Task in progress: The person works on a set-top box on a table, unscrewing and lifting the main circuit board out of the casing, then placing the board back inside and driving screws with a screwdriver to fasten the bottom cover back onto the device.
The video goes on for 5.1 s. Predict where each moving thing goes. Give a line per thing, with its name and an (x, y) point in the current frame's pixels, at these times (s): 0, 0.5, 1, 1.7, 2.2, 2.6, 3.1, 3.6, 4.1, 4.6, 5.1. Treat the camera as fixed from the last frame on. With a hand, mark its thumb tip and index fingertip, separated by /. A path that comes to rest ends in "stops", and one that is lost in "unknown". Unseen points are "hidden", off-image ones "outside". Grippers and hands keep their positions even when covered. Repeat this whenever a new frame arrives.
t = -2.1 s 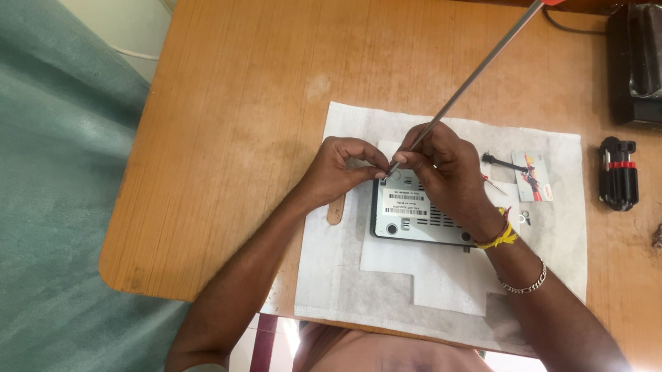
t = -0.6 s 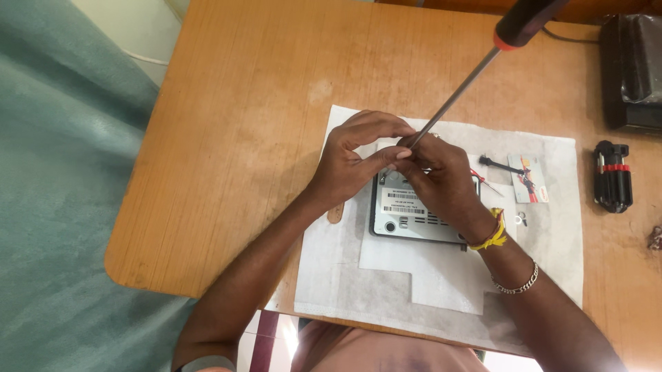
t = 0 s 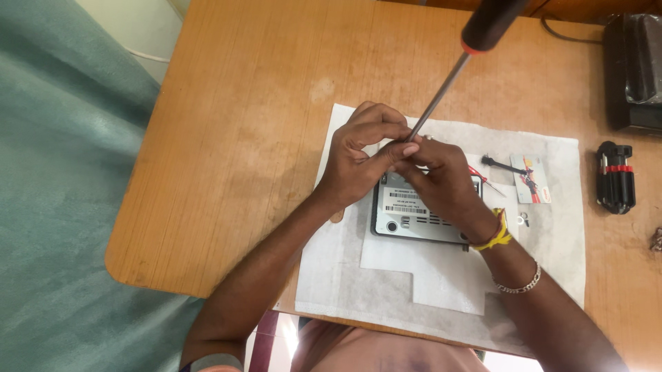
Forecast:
long screwdriver with black and orange handle: (457, 68) (448, 67) (443, 65) (436, 63) (428, 69) (438, 69) (437, 84) (432, 78) (441, 81) stops
right hand: (394, 164)/(392, 156) (392, 162)/(392, 138) (390, 161)/(392, 145) (391, 166)/(389, 157) (389, 160)/(386, 157) (390, 162)/(387, 156) (390, 162)/(390, 157) (388, 161)/(387, 147) stops

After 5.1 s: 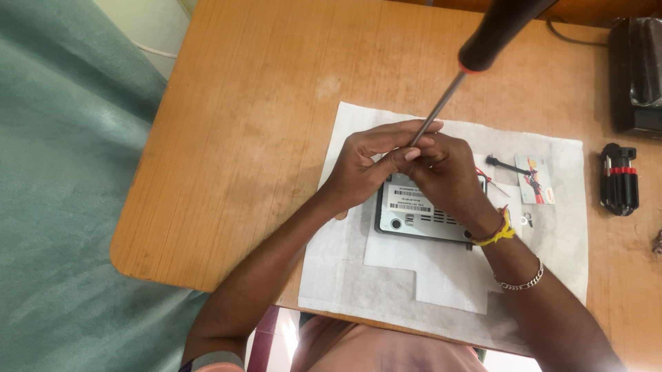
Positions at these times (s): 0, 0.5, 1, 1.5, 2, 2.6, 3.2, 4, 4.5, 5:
long screwdriver with black and orange handle: (455, 84) (457, 89) (455, 82) (451, 87) (444, 76) (443, 77) (444, 80) (439, 82) (443, 89) (423, 90)
left hand: (415, 155)/(430, 145) (418, 158)/(432, 146) (416, 154)/(432, 143) (417, 157)/(431, 143) (416, 155)/(429, 142) (417, 154)/(431, 144) (415, 156)/(429, 140) (416, 154)/(424, 131) (414, 147)/(418, 135) (417, 153)/(416, 138)

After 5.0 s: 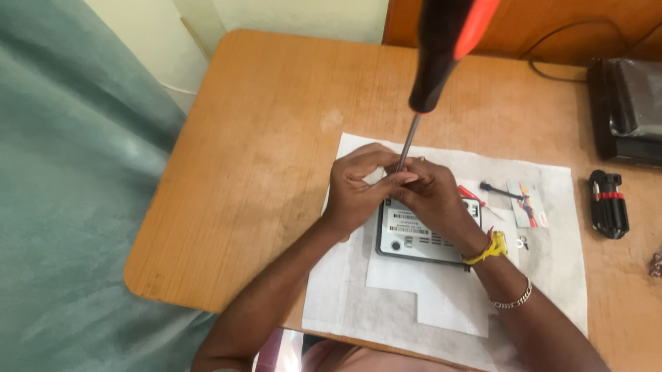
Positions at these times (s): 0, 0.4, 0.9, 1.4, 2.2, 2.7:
long screwdriver with black and orange handle: (415, 121) (420, 123) (428, 133) (422, 121) (430, 86) (390, 129)
left hand: (411, 178)/(410, 165) (405, 176)/(408, 169) (405, 182)/(401, 165) (405, 174)/(404, 169) (411, 156)/(424, 136) (357, 160)/(362, 154)
right hand: (388, 190)/(386, 177) (390, 190)/(386, 182) (390, 190)/(391, 187) (386, 192)/(381, 175) (387, 190)/(394, 185) (463, 201)/(461, 192)

